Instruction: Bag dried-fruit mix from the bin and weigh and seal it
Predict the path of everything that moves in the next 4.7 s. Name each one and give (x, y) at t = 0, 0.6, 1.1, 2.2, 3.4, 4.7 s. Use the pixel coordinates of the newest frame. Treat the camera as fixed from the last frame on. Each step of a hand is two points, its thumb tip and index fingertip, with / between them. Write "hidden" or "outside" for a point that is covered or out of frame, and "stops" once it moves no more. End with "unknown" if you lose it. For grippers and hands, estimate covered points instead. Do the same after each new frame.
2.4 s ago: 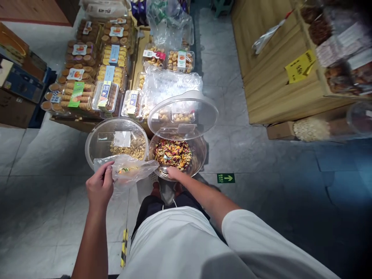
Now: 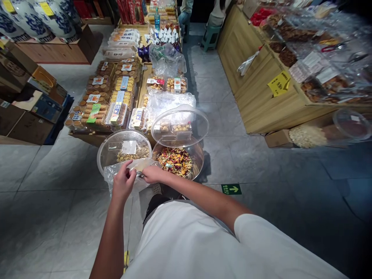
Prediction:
clear plastic bag of dried-fruit mix: (133, 170) (137, 175) (140, 175) (122, 184) (228, 210) (371, 212)
metal scoop: (139, 174) (178, 170) (168, 162) (168, 162) hidden hidden
round clear plastic bin lid: (180, 127) (180, 127) (180, 127) (177, 160) (206, 164) hidden
left hand: (136, 170)/(133, 161) (128, 166)/(131, 163) (133, 164)/(135, 161) (104, 170)/(106, 166) (218, 201)/(222, 187) outside
right hand: (145, 179)/(145, 179) (185, 171)/(188, 177) (185, 164)/(185, 168) (181, 196)/(179, 190) (260, 195)/(256, 207) outside

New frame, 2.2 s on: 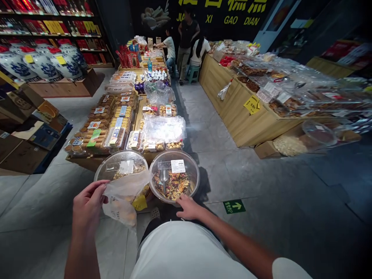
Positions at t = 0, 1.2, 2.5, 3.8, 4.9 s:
clear plastic bag of dried-fruit mix: (124, 197) (220, 212) (354, 209) outside outside
round clear plastic bin lid: (174, 175) (195, 172) hidden hidden hidden
left hand: (109, 183)/(110, 181) (210, 204)/(212, 191) (351, 188)/(350, 192) outside outside
right hand: (180, 211)/(177, 205) (244, 196)/(243, 207) outside outside outside

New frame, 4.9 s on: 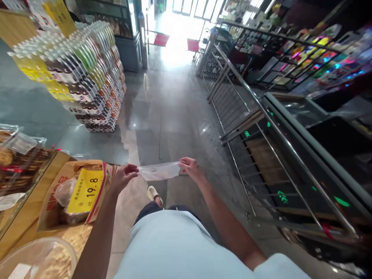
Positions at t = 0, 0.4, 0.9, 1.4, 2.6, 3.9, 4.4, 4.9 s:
clear plastic bag of dried-fruit mix: (159, 171) (137, 125) (93, 97) (35, 86) outside outside outside outside
left hand: (138, 173)/(137, 170) (118, 126)/(119, 129) (71, 100)/(73, 103) (10, 91)/(12, 95) outside outside outside outside
right hand: (181, 166)/(179, 164) (153, 116)/(153, 120) (105, 87)/(106, 90) (47, 73)/(51, 77) outside outside outside outside

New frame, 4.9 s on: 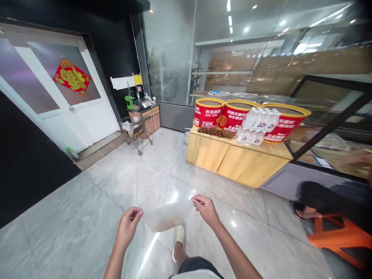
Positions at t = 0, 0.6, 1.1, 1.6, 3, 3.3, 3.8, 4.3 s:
clear plastic bag of dried-fruit mix: (167, 216) (164, 159) (165, 136) (164, 124) (152, 101) (145, 95) (140, 95) (140, 96)
left hand: (143, 212)/(142, 214) (149, 141)/(149, 144) (154, 119)/(153, 121) (156, 109)/(155, 111) (148, 88)/(147, 90) (142, 82)/(142, 83) (137, 84)/(137, 85) (138, 83)/(138, 84)
right hand: (192, 199)/(190, 202) (176, 137)/(175, 140) (173, 117)/(173, 119) (171, 106)/(171, 108) (157, 85)/(157, 87) (150, 80)/(150, 82) (146, 82)/(145, 83) (146, 83)/(145, 83)

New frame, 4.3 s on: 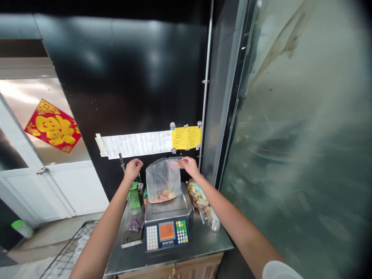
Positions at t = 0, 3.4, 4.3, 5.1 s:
left hand: (142, 164)/(142, 165) outside outside outside
right hand: (183, 162)/(181, 161) (188, 267)/(186, 242) (187, 259)/(186, 238) unknown

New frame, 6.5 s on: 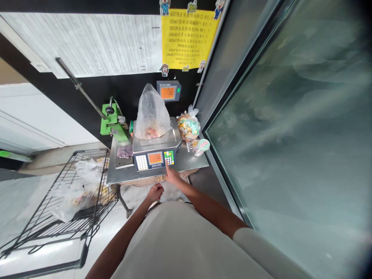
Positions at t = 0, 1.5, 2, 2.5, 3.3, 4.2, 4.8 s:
small white price label: hidden hidden hidden (179, 149) (160, 146) (139, 134) (140, 129)
left hand: (164, 190)/(162, 191) (166, 192)/(164, 193) (168, 194)/(167, 195) (166, 198)/(164, 200) (155, 149)/(156, 151) (137, 134)/(136, 136) (138, 128)/(137, 129)
right hand: (166, 175)/(167, 160) (174, 175)/(173, 169) unknown

